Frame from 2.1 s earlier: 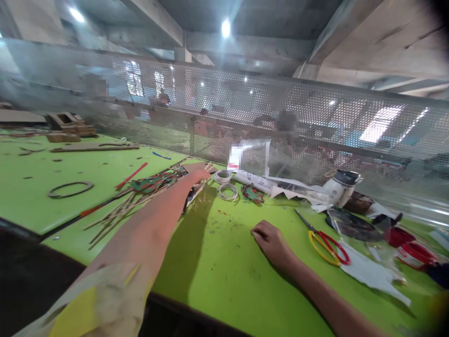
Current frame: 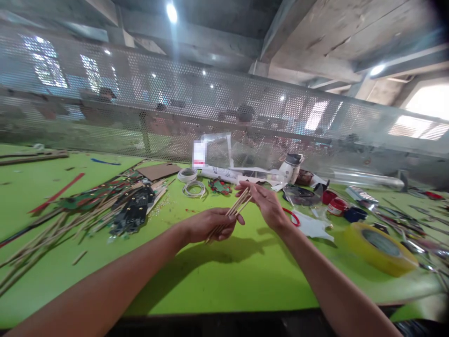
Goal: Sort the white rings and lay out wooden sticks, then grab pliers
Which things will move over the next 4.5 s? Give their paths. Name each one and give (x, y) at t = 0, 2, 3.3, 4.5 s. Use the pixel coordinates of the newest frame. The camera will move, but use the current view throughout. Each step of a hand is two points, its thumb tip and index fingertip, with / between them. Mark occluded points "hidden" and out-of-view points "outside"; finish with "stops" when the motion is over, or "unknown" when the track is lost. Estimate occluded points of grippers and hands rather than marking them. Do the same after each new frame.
bunch of thin wooden sticks: (231, 212) (222, 211) (211, 228) (214, 203)
left hand: (237, 217)/(241, 223) (232, 210)/(230, 221) (232, 215)/(237, 216) (217, 205)/(216, 209)
right hand: (250, 189)/(238, 185) (320, 176)/(317, 177) (235, 215)/(234, 215) (231, 213)/(233, 216)

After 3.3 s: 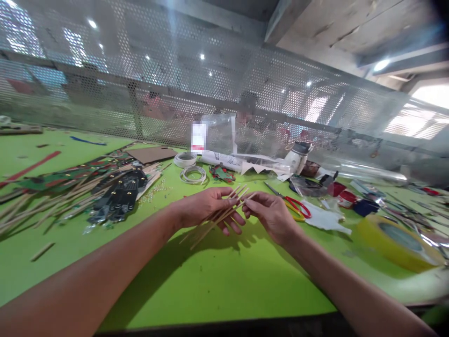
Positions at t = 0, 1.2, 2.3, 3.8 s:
bunch of thin wooden sticks: (216, 216) (217, 189) (193, 208) (193, 208)
left hand: (242, 202)/(246, 204) (221, 191)/(218, 197) (232, 215)/(235, 219) (232, 213)/(234, 215)

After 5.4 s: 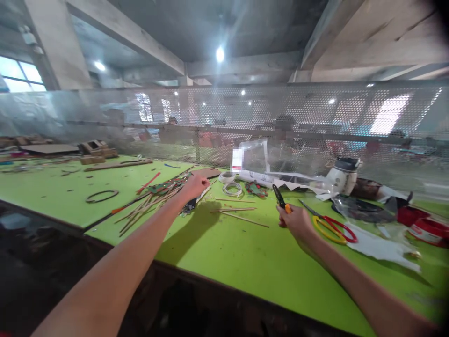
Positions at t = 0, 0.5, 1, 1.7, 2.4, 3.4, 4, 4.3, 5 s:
black pliers with orange handles: (282, 202) (288, 204) (290, 204) (296, 208) (297, 208) (290, 211) stops
left hand: (209, 184)/(210, 188) (202, 193)/(204, 196) (208, 192)/(210, 196) (205, 199)/(205, 199) (194, 201)/(199, 203) (207, 191)/(212, 193) (209, 195)/(211, 194) (207, 194)/(209, 196) (210, 191)/(215, 191)
right hand: (274, 206)/(282, 216) (279, 211)/(285, 220) (280, 211)/(285, 218) (285, 216)/(288, 217) (287, 218)/(289, 218) (280, 217)/(283, 219) stops

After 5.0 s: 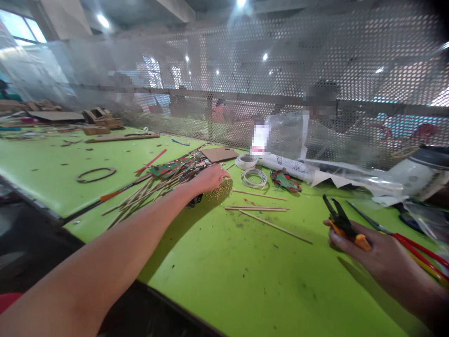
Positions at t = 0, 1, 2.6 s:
right hand: (330, 232)/(328, 234) (330, 233)/(326, 230) (327, 236)/(320, 230)

